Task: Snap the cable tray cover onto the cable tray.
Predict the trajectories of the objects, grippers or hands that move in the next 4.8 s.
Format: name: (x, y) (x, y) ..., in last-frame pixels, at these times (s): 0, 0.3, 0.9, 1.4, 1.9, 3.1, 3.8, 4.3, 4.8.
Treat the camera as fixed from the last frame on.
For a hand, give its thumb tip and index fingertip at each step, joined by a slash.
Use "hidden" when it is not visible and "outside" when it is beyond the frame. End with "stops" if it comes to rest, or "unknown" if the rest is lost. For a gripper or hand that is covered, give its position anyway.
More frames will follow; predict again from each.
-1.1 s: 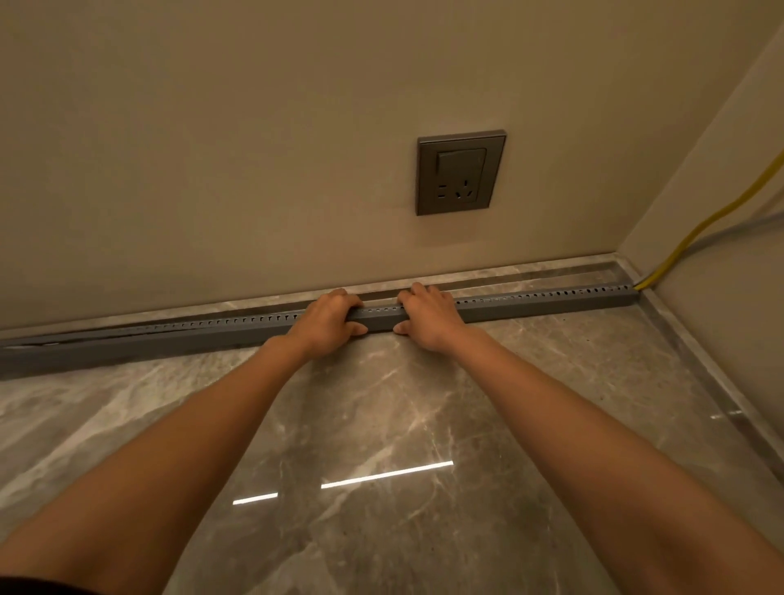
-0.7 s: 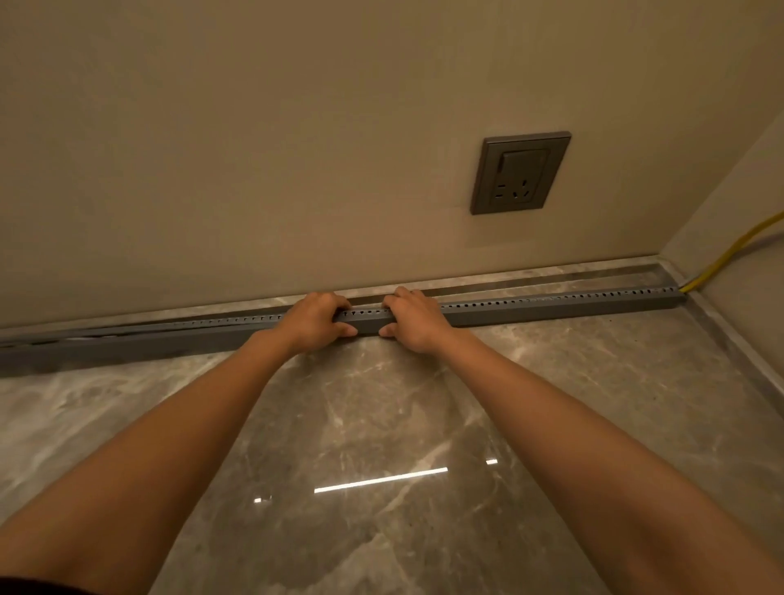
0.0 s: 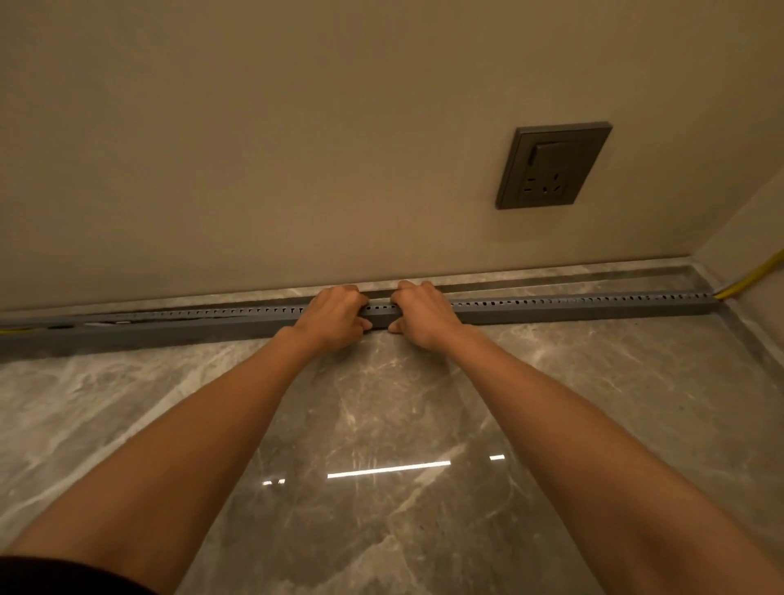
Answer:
gray slotted cable tray: (365, 308) (371, 308) (338, 308) (330, 307) (332, 308) (292, 314) (248, 315) (244, 315) (208, 318)
long gray cable tray cover: (365, 320) (372, 320) (339, 321) (329, 321) (332, 320) (292, 326) (248, 328) (244, 328) (210, 332)
left hand: (369, 318)/(362, 307) (362, 317)/(358, 298) (297, 318)/(292, 304) (300, 313)/(296, 301) (212, 325)/(210, 319) (163, 335)/(163, 319) (108, 334)/(111, 326) (106, 332)/(112, 322) (32, 344)/(46, 324)
right hand: (389, 322)/(394, 301) (389, 323)/(389, 311) (322, 325)/(334, 309) (324, 326)/(336, 313) (247, 331)/(269, 322) (196, 337)/(217, 330) (117, 339)/(141, 330) (118, 340)/(144, 331) (70, 345)/(78, 341)

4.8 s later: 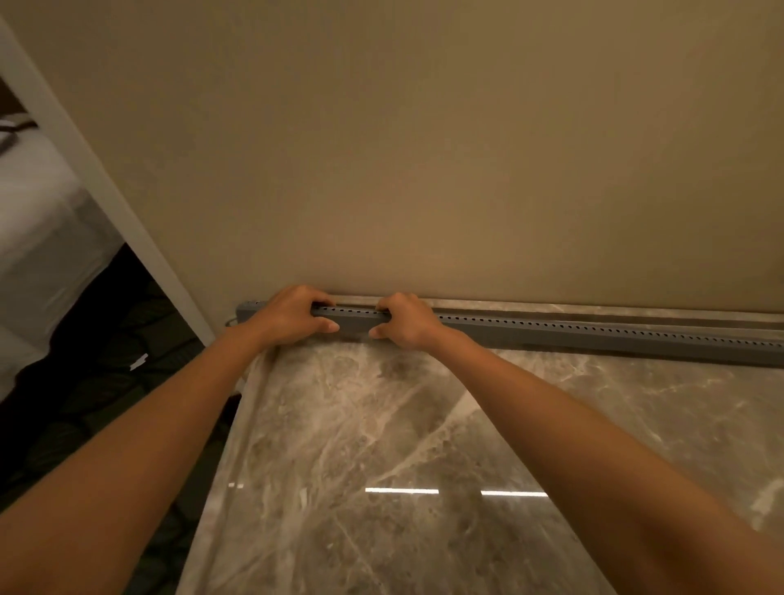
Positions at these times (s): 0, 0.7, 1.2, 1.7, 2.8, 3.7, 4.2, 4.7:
gray slotted cable tray: (514, 324) (485, 320) (462, 316) (461, 316) (484, 335) (574, 341) (667, 348) (675, 340)
long gray cable tray cover: (514, 337) (485, 333) (463, 329) (462, 328) (483, 323) (577, 329) (668, 336) (676, 329)
left hand: (338, 327)/(335, 310) (315, 319)/(312, 298) (263, 309)/(258, 301) (264, 306)/(257, 301) (320, 319)/(309, 295) (537, 332)/(523, 321) (691, 357)/(687, 344) (674, 354)/(681, 344)
right hand: (368, 332)/(388, 330) (328, 325)/(340, 319) (294, 318)/(309, 316) (301, 320)/(318, 320) (336, 326)/(344, 304) (640, 345)/(637, 318) outside outside

